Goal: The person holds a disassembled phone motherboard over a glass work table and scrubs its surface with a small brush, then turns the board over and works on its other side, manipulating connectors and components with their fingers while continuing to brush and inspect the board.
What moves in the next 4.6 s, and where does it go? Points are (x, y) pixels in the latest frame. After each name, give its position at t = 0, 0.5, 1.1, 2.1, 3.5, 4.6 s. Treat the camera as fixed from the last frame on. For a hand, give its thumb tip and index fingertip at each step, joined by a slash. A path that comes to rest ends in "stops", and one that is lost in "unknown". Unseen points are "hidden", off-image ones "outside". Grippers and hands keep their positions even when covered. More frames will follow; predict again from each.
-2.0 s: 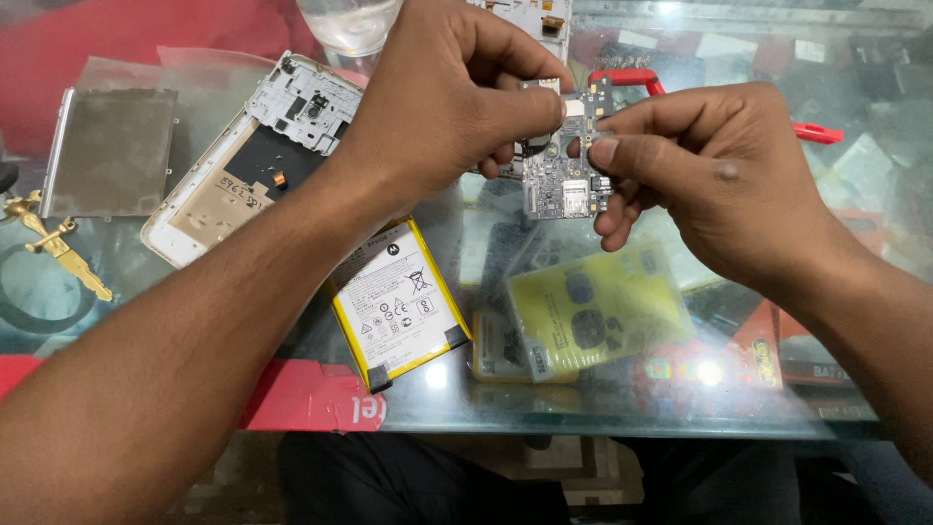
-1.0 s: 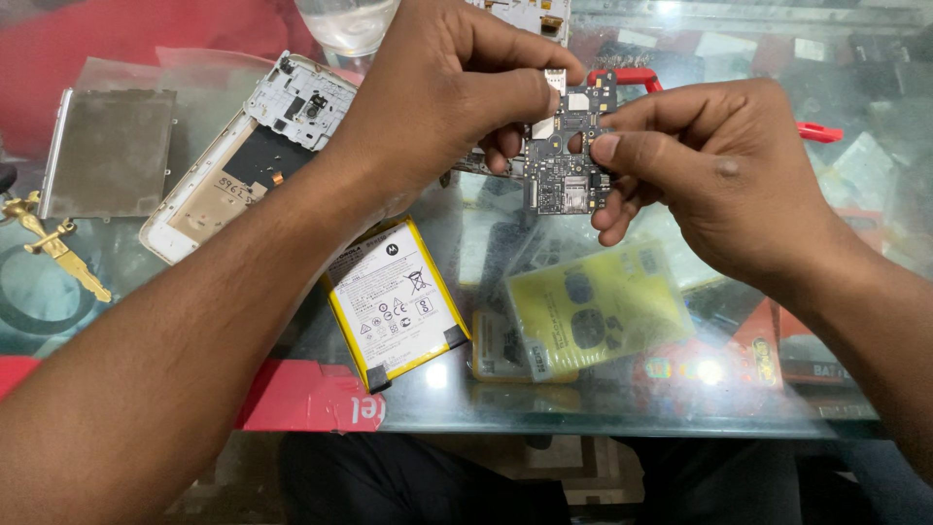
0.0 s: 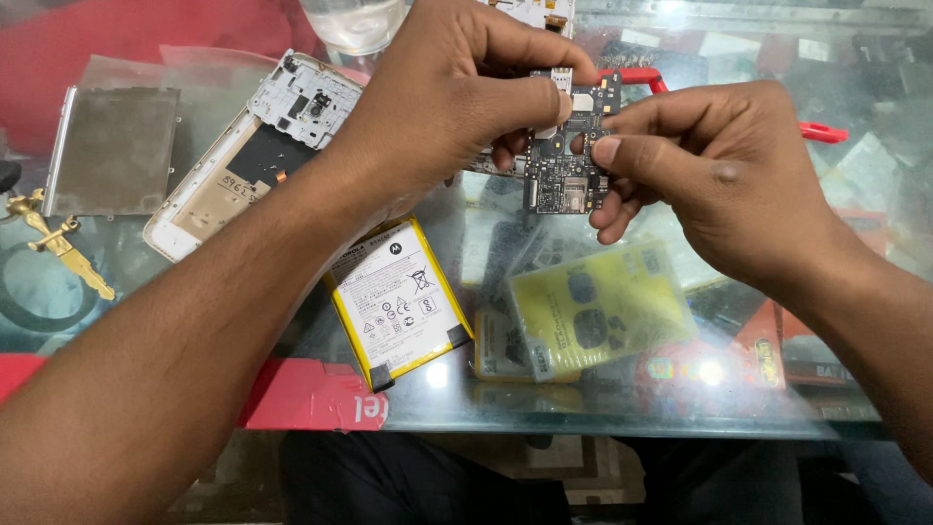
black phone motherboard: (570, 144) (573, 139) (574, 140) (571, 144) (605, 118) (610, 127)
left hand: (559, 103)/(590, 81) (563, 96)/(592, 76) (559, 99)/(592, 77) (565, 101)/(592, 86) (562, 116)/(608, 54) (558, 137)/(583, 91)
right hand: (608, 145)/(590, 155) (611, 140)/(592, 150) (612, 143)/(594, 151) (609, 148)/(592, 156) (648, 96)/(622, 115) (647, 109)/(619, 128)

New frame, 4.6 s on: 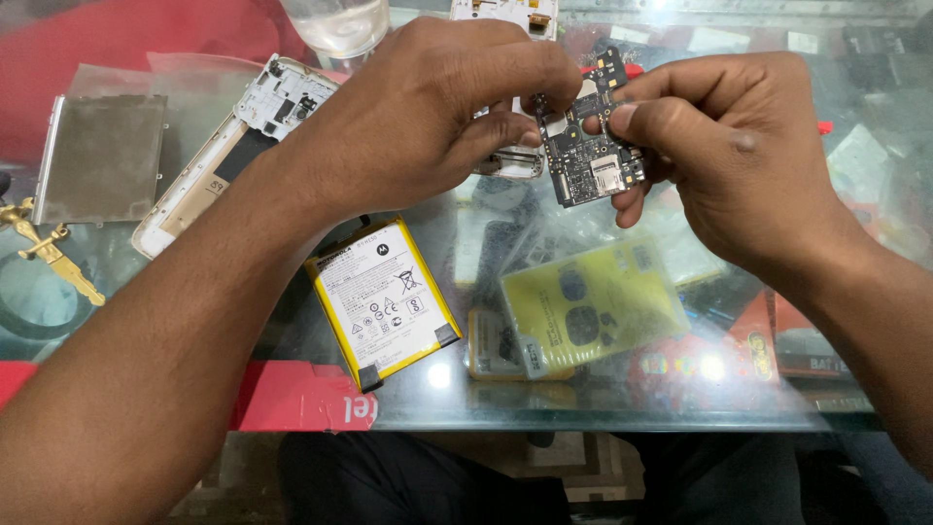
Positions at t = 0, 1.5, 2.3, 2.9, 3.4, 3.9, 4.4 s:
black phone motherboard: (586, 131) (594, 128) (582, 115) (562, 126) stops
left hand: (534, 141)/(557, 96) (545, 134)/(547, 103) (530, 117)/(553, 26) (551, 103)/(553, 100) (543, 112)/(549, 112) (537, 113)/(550, 110) (553, 107)/(556, 105)
right hand: (622, 112)/(596, 132) (632, 107)/(600, 124) (622, 105)/(597, 111) (600, 127)/(580, 114) (603, 127)/(583, 123) stops

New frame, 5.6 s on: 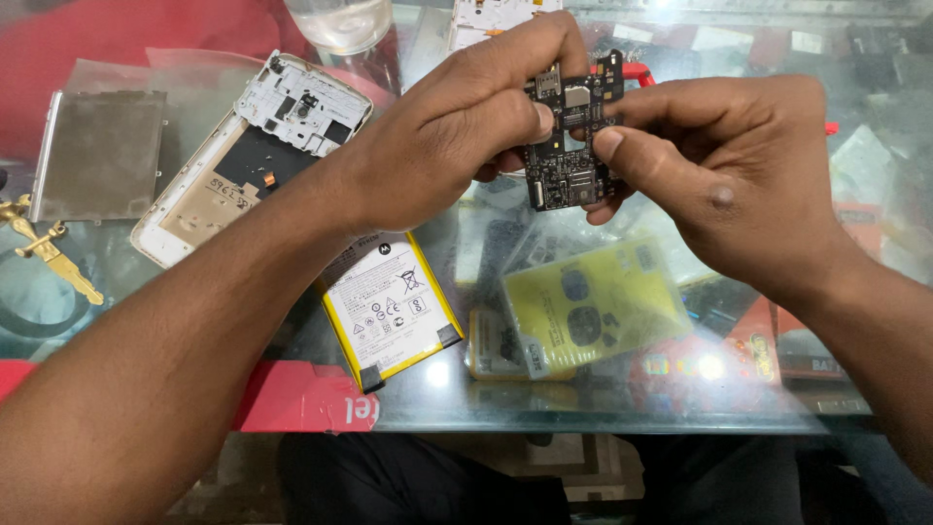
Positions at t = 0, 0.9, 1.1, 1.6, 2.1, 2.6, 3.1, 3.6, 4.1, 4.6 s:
black phone motherboard: (569, 137) (572, 140) (572, 141) (573, 140) (575, 143) (581, 146) (585, 161) (582, 163) (583, 166) (579, 178)
left hand: (541, 118)/(559, 115) (564, 122)/(574, 106) (560, 127)/(572, 110) (559, 113)/(574, 106) (562, 128)/(571, 110) (571, 160)/(584, 112) (556, 129)/(569, 142) (553, 128)/(552, 135) (562, 123)/(550, 144) (563, 127)/(542, 144)
right hand: (609, 136)/(591, 133) (616, 138)/(597, 137) (609, 136)/(589, 137) (611, 138)/(591, 134) (613, 140)/(595, 138) (622, 142)/(599, 130) (616, 149)/(602, 141) (616, 156)/(604, 155) (616, 162)/(603, 157) (608, 174)/(607, 191)

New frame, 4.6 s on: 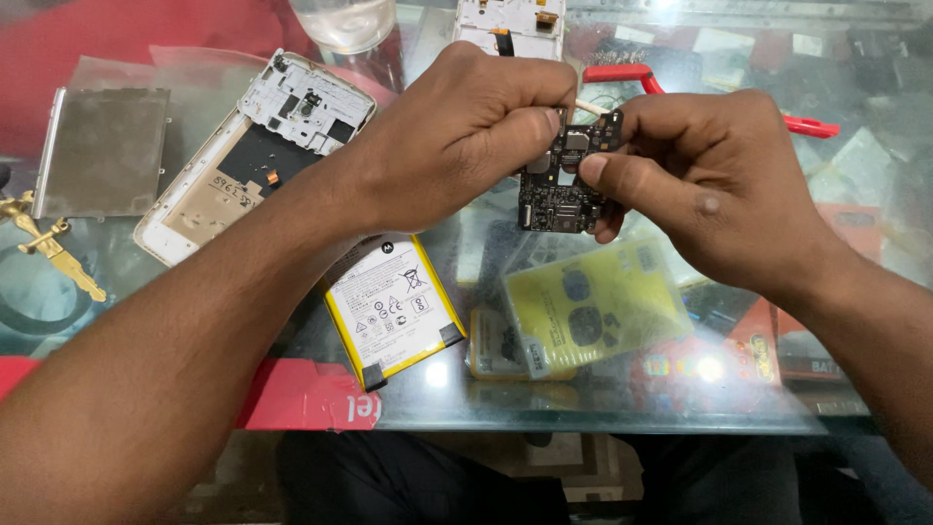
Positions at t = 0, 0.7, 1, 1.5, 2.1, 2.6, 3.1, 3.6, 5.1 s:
black phone motherboard: (564, 174) (565, 180) (565, 178) (564, 179) (569, 188) stops
left hand: (547, 122)/(527, 139) (552, 128)/(526, 148) (555, 124)/(527, 146) (559, 129)/(528, 148) (570, 135)/(538, 159) (588, 132)/(531, 165) (584, 127)/(530, 161) (577, 133)/(532, 163) (576, 141)/(537, 167)
right hand: (594, 169)/(593, 187) (595, 179)/(599, 198) (599, 176)/(601, 193) (628, 140)/(602, 150) (638, 130)/(619, 138) (640, 123)/(621, 137) (666, 101)/(610, 132) (647, 116)/(620, 141) (638, 137)/(619, 146)

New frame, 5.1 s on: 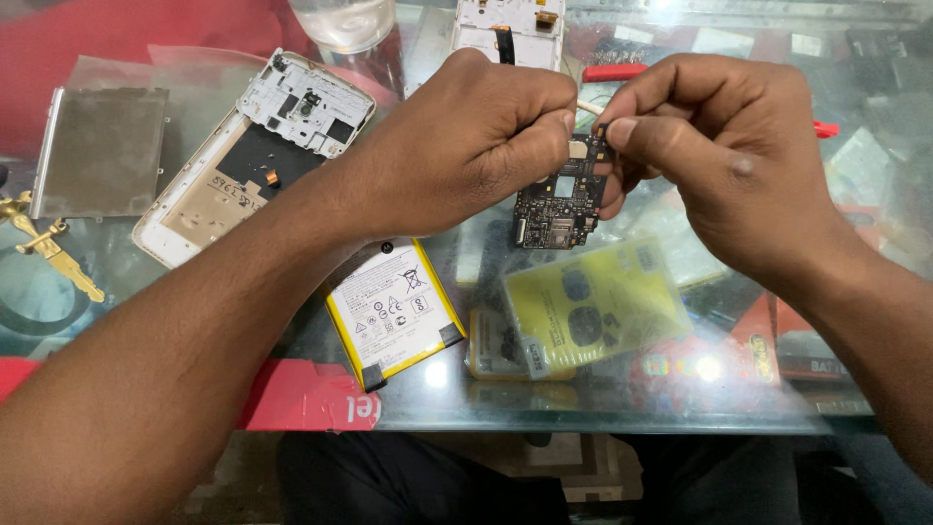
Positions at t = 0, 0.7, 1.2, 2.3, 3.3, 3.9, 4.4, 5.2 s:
black phone motherboard: (560, 184) (561, 185) (562, 187) (562, 194) (560, 192) (555, 190) (545, 152) (555, 169)
left hand: (563, 128)/(526, 155) (560, 130)/(522, 158) (563, 132)/(528, 160) (564, 140)/(527, 166) (566, 145)/(523, 169) (563, 143)/(524, 163) (541, 86)/(498, 120) (553, 108)/(508, 132)
right hand: (626, 125)/(608, 135) (641, 122)/(609, 134) (631, 124)/(610, 139) (615, 145)/(605, 145) (613, 144)/(603, 140) (615, 139)/(598, 137) (686, 191)/(666, 188) (618, 143)/(615, 110)

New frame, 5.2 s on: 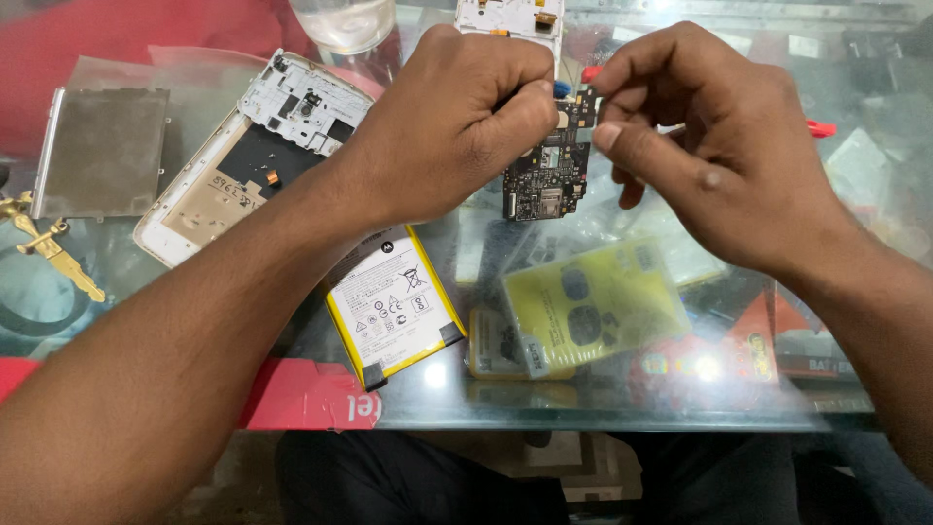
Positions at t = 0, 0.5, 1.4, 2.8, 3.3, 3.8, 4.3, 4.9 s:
black phone motherboard: (548, 156) (552, 166) (550, 198) (554, 188) (555, 188) (557, 190) (555, 193) (558, 200)
left hand: (545, 94)/(502, 120) (549, 97)/(507, 130) (560, 137)/(520, 169) (563, 148)/(535, 161) (562, 153)/(532, 162) (562, 145)/(530, 161) (560, 151)/(527, 168) (566, 156)/(533, 173)
right hand: (610, 130)/(607, 97) (597, 149)/(593, 112) (599, 180)/(603, 166) (609, 161)/(606, 150) (617, 151)/(604, 145) (633, 144)/(608, 137) (625, 148)/(605, 145) (614, 163)/(605, 158)

